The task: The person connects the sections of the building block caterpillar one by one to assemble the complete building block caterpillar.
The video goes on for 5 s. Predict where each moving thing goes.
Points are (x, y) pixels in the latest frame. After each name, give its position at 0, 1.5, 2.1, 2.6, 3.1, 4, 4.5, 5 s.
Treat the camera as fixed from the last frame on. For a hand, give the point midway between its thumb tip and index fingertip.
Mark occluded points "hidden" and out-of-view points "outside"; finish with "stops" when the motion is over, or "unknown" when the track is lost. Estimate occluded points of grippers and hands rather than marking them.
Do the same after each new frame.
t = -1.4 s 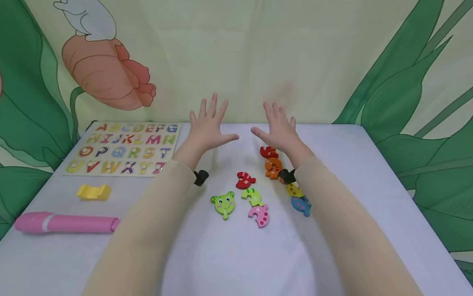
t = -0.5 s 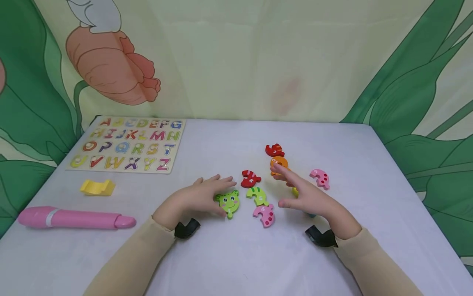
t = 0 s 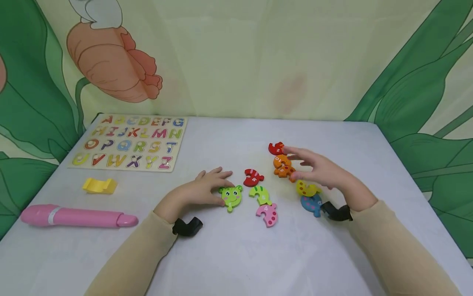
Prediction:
green caterpillar head block: (231, 197) (227, 180) (228, 175) stops
red number 2 block: (276, 149) (281, 147) (235, 192) (226, 192) stops
left hand: (231, 194) (226, 180) (225, 174) stops
right hand: (290, 162) (288, 150) (242, 194) (231, 196) (231, 194) (231, 195) (277, 166) (289, 174)

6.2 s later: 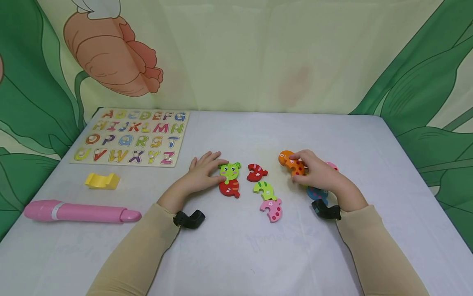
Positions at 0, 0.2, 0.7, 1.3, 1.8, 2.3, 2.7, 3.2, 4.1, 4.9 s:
orange dotted block: (297, 168) (298, 164) (295, 166) (276, 170) (247, 194) (239, 195) stops
right hand: (294, 169) (294, 165) (289, 166) (272, 171) (246, 192) (239, 194) (240, 196) (243, 192) (284, 194) (274, 213)

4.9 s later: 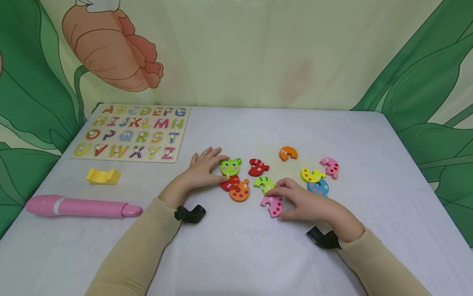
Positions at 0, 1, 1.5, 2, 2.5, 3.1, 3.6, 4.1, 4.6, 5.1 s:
pink dotted block: (273, 205) (277, 205) (277, 191) (257, 177) (255, 179) (251, 178) stops
green striped block: (265, 184) (265, 184) (265, 184) (265, 184) (265, 184) (265, 184) (265, 184) (265, 184) (272, 173) (267, 166)
right hand: (274, 208) (276, 210) (275, 195) (255, 179) (253, 181) (252, 179) (253, 182) (271, 170) (271, 175) (268, 168)

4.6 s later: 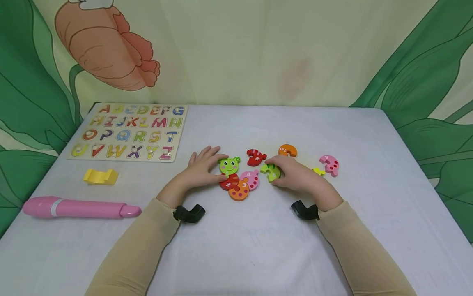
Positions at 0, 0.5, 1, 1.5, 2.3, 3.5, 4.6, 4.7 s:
green striped block: (271, 172) (266, 165) (261, 170) stops
right hand: (270, 173) (267, 167) (262, 170) (262, 171) (263, 173) (308, 173) (322, 187) (323, 185)

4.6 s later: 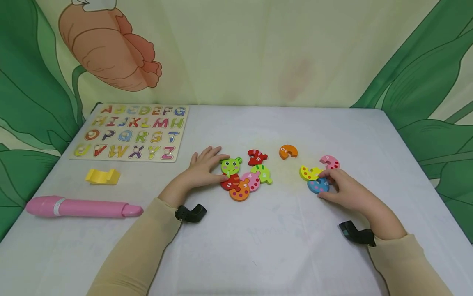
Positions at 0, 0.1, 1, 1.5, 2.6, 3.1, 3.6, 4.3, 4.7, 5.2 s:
blue dotted block: (319, 186) (320, 185) (296, 180) (274, 182) (271, 184) stops
yellow dotted block: (310, 173) (310, 173) (310, 173) (310, 173) hidden (311, 174) (306, 169) (299, 173) (291, 185) (283, 192)
right hand: (322, 187) (324, 185) (297, 178) (276, 180) (286, 174) (311, 177) (307, 174) (304, 168) (296, 180) (289, 190)

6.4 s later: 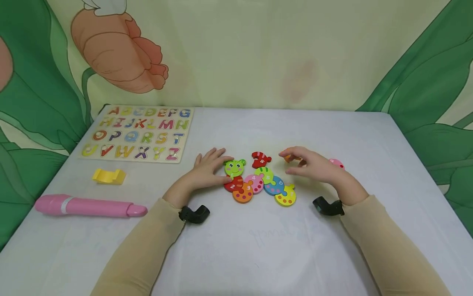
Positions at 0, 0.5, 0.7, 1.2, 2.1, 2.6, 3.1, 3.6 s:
red number 8 block: (260, 160) (260, 160) (260, 159) (262, 156) (295, 174) (295, 185) stops
right hand: (285, 166) (261, 159) (262, 158) (267, 153) (295, 176) (295, 187) (295, 188) (324, 171)

